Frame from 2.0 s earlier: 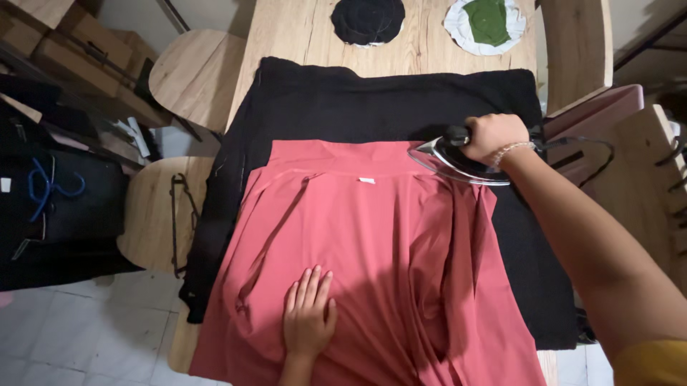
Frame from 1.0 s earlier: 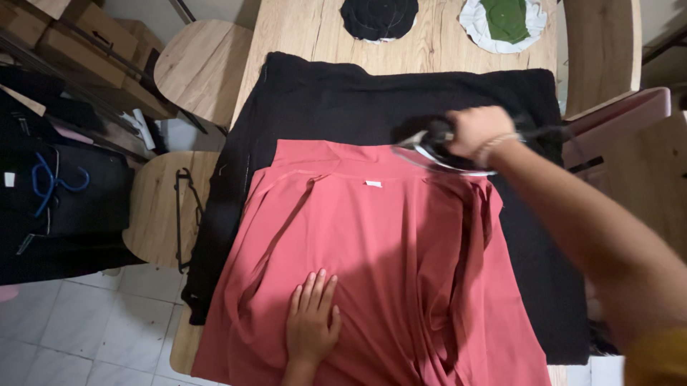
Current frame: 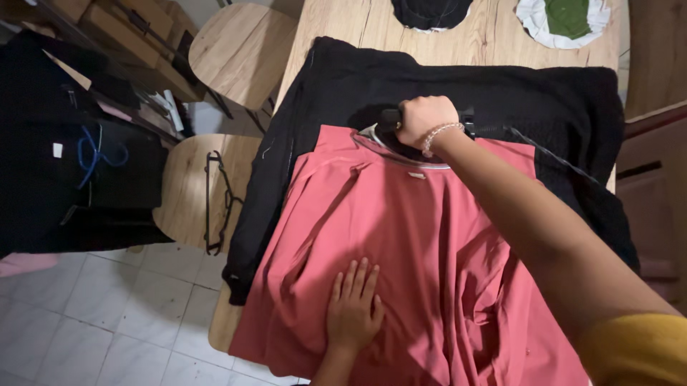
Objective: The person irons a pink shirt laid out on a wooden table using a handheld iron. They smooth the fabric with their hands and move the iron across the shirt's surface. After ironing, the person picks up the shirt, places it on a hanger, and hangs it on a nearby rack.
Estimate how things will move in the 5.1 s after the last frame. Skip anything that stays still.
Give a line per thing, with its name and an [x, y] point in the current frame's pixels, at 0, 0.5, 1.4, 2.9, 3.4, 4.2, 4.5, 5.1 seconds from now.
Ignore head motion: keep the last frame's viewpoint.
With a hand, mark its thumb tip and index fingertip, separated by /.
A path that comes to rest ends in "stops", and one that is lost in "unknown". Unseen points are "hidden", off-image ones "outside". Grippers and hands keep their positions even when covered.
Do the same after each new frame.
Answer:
black and silver clothes iron: [406, 144] [527, 163] [436, 147] [430, 176] [424, 160] [416, 176] [416, 164] [429, 201]
right hand: [403, 129]/[409, 122] [531, 145]/[542, 137] [433, 129]/[438, 119] [425, 162]/[421, 138] [421, 141]/[422, 129] [412, 158]/[413, 147] [412, 143]/[415, 134] [415, 186]/[431, 159]

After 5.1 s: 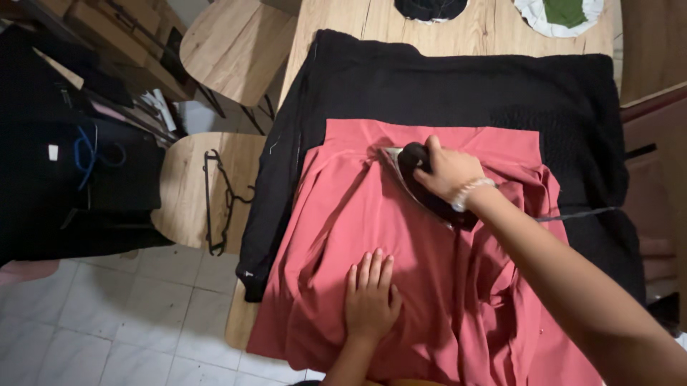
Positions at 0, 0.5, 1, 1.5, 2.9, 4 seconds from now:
black and silver clothes iron: [432, 187] [399, 140] [417, 179] [407, 167] [397, 152] [408, 183]
left hand: [394, 288]/[387, 257] [395, 289]/[388, 256] [388, 290]/[382, 259] [384, 292]/[379, 260] [386, 288]/[380, 257] [377, 287]/[371, 255]
right hand: [418, 172]/[432, 147] [384, 118]/[377, 96] [402, 160]/[402, 137] [386, 146]/[409, 109] [399, 126]/[407, 117] [400, 164]/[411, 138]

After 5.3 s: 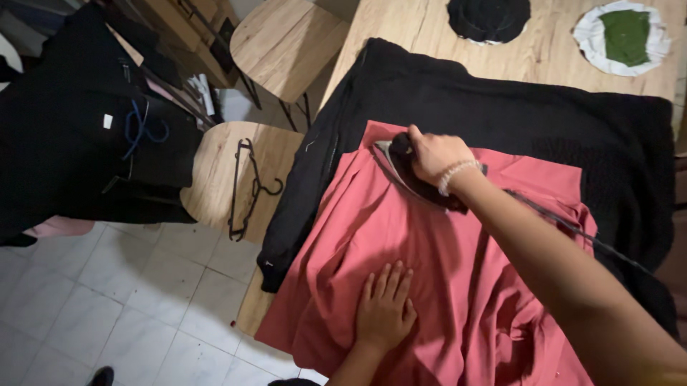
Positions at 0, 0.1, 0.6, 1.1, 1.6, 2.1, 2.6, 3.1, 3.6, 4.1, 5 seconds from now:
black and silver clothes iron: [421, 174] [410, 166] [389, 154] [384, 147] [391, 151] [400, 146] [445, 160] [520, 164] [562, 172] [524, 168] [399, 146]
right hand: [418, 158]/[415, 134] [408, 149]/[407, 129] [389, 133]/[388, 117] [381, 122]/[383, 109] [389, 137]/[382, 123] [401, 135]/[397, 122] [448, 146]/[444, 133] [532, 148]/[536, 137] [576, 155]/[577, 142] [531, 154]/[532, 143] [396, 130]/[393, 118]

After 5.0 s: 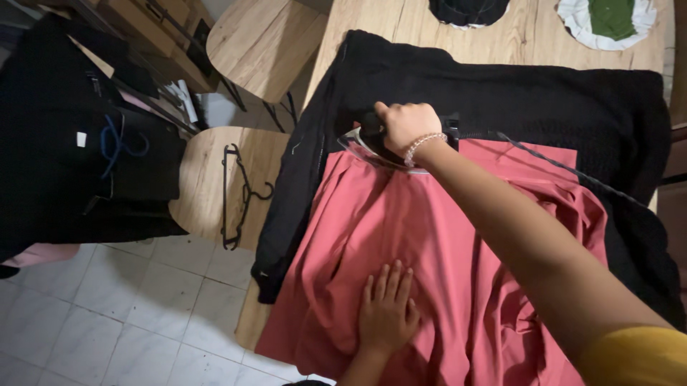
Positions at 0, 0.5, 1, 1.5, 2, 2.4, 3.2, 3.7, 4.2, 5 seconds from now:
black and silver clothes iron: [393, 147] [385, 144] [414, 151] [525, 157] [567, 166] [500, 156] [374, 143] [402, 151] [548, 174] [470, 168]
right hand: [389, 131]/[385, 117] [386, 127]/[381, 115] [413, 136]/[410, 123] [534, 142]/[533, 130] [584, 152]/[584, 137] [503, 141]/[502, 128] [375, 124]/[370, 112] [402, 132]/[396, 117] [557, 155]/[559, 144] [469, 153]/[467, 139]

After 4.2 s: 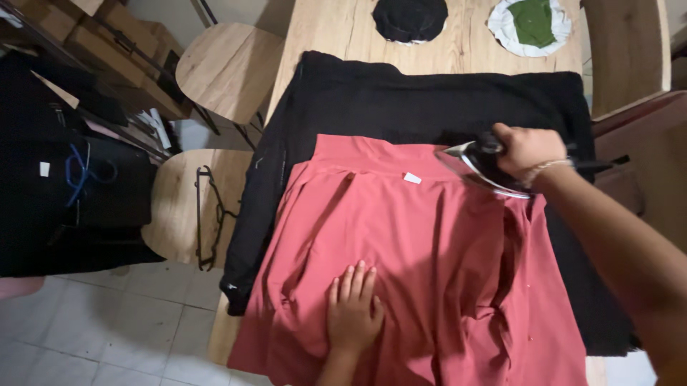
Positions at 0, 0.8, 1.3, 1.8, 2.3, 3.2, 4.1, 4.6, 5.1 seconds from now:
black and silver clothes iron: [494, 169] [423, 168] [341, 160] [361, 162] [481, 169] [424, 175] [339, 164] [409, 171] [512, 187]
right hand: [499, 151]/[501, 142] [420, 154]/[417, 142] [339, 146]/[335, 135] [358, 148]/[356, 138] [487, 152]/[491, 144] [422, 160]/[420, 149] [334, 148]/[333, 140] [408, 154]/[407, 140] [517, 170]/[521, 160]

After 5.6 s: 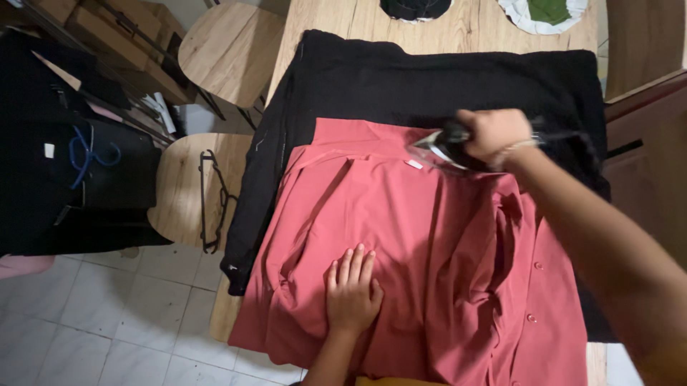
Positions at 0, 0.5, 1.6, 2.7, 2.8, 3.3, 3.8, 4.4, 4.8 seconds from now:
black and silver clothes iron: [466, 151] [359, 146] [427, 143] [424, 156] [412, 155] [376, 158] [358, 150] [341, 153] [351, 165]
left hand: [374, 282]/[368, 251] [367, 281]/[360, 251] [373, 279]/[366, 249] [372, 285]/[366, 255] [372, 285]/[365, 256] [367, 285]/[360, 256] [366, 284]/[360, 255] [353, 288]/[346, 258] [352, 289]/[345, 259]
right hand: [469, 139]/[467, 129] [351, 128]/[351, 119] [427, 122]/[427, 113] [423, 140]/[421, 129] [409, 141]/[407, 129] [368, 142]/[366, 132] [353, 133]/[350, 124] [336, 134]/[336, 128] [344, 148]/[343, 139]

